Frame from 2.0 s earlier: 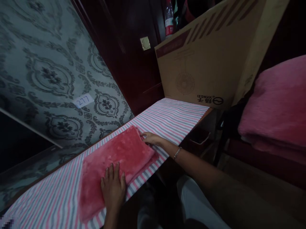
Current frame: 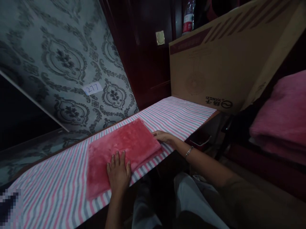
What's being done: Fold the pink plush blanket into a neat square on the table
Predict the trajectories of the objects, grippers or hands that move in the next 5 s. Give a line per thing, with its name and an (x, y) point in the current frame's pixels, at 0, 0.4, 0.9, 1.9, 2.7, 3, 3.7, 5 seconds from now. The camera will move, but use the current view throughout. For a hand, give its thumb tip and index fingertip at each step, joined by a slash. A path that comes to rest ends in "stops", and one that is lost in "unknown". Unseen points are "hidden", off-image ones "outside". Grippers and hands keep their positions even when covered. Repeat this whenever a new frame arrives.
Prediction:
left hand: (127, 161)/(124, 152) (127, 161)/(123, 152) (127, 161)/(124, 152) (91, 196)/(93, 191) (93, 191)/(94, 190) (91, 190)/(91, 188) (90, 188)/(89, 192) (110, 166)/(105, 159)

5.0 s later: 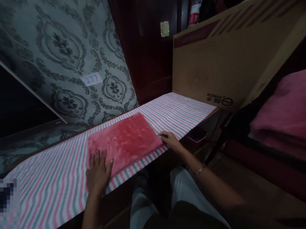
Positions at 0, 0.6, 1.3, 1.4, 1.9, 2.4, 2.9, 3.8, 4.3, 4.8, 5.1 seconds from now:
left hand: (110, 158)/(104, 151) (110, 157)/(104, 150) (111, 158)/(104, 150) (110, 158)/(105, 151) (103, 179)/(103, 166) (100, 181)/(101, 173) (129, 166)/(130, 154) (98, 186)/(97, 171) (95, 192)/(95, 173) (94, 197)/(93, 180) (86, 195)/(89, 188)
right hand: (159, 137)/(158, 137) (159, 142)/(158, 138) (161, 141)/(161, 142) (161, 142)/(160, 142) (160, 140)/(163, 142) (159, 141)/(163, 142) (158, 141)/(162, 143) (160, 152)/(151, 143) (160, 150)/(150, 145) (163, 147)/(152, 143) (152, 153)/(144, 146)

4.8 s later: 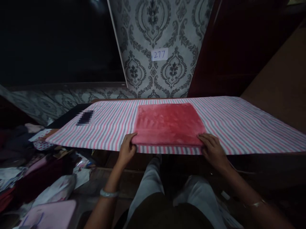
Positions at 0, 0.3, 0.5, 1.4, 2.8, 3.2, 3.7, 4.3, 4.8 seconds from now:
folded pink plush blanket: (168, 124) (168, 125) (169, 125) (167, 127) (165, 123) (165, 122) (165, 123) (165, 124) (162, 128)
left hand: (133, 145)/(136, 134) (131, 140)/(131, 137) (136, 143)/(134, 137) (137, 144)/(135, 138) (156, 126)/(152, 117) (156, 126)/(152, 117) (155, 126)/(151, 117) (161, 103)/(159, 100) (160, 106)/(156, 106)
right hand: (205, 144)/(197, 134) (193, 143)/(190, 132) (177, 138)/(172, 130) (175, 138)/(171, 132) (179, 125)/(180, 117) (179, 125)/(180, 116) (178, 125)/(179, 116) (170, 101)/(170, 100) (169, 105)/(170, 106)

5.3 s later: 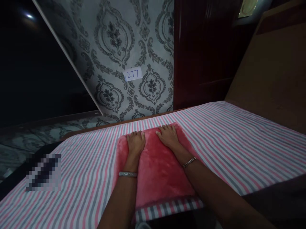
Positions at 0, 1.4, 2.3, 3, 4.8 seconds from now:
folded pink plush blanket: (154, 163) (153, 162) (156, 163) (156, 165) (157, 169)
left hand: (143, 133)/(142, 134) (117, 154)/(115, 149) (118, 185)/(110, 171) (120, 209)/(120, 188) (126, 136)/(123, 140)
right hand: (157, 131)/(158, 129) (173, 141)/(173, 130) (201, 168)/(203, 151) (210, 191)/(203, 165) (178, 124)/(178, 122)

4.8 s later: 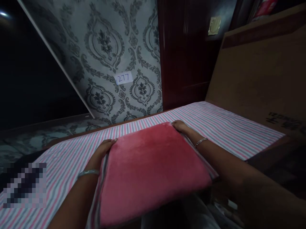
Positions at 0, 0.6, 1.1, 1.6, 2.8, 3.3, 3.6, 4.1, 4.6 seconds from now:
folded pink plush blanket: (151, 165) (149, 165) (152, 167) (150, 163) (147, 162) (146, 163) (145, 163) (143, 165) (144, 165)
left hand: (119, 137)/(116, 141) (142, 139)/(138, 134) (125, 140)/(122, 140) (122, 142)/(116, 136) unknown
right hand: (167, 122)/(167, 121) (149, 134)/(151, 133) (149, 134)/(150, 132) (150, 134)/(149, 127) (147, 137)/(145, 128) (168, 121)/(166, 116) (177, 117)/(172, 111) (174, 123)/(169, 118) (175, 123)/(168, 120)

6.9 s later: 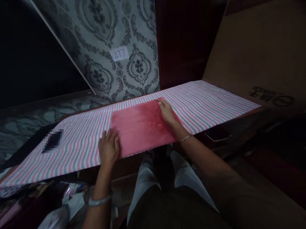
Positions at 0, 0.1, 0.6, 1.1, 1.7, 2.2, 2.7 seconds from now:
left hand: (118, 137)/(117, 132) (124, 137)/(124, 130) (126, 143)/(125, 135) (130, 154)/(136, 138) (130, 155)/(136, 139) (130, 154)/(136, 139) (121, 152)/(116, 140)

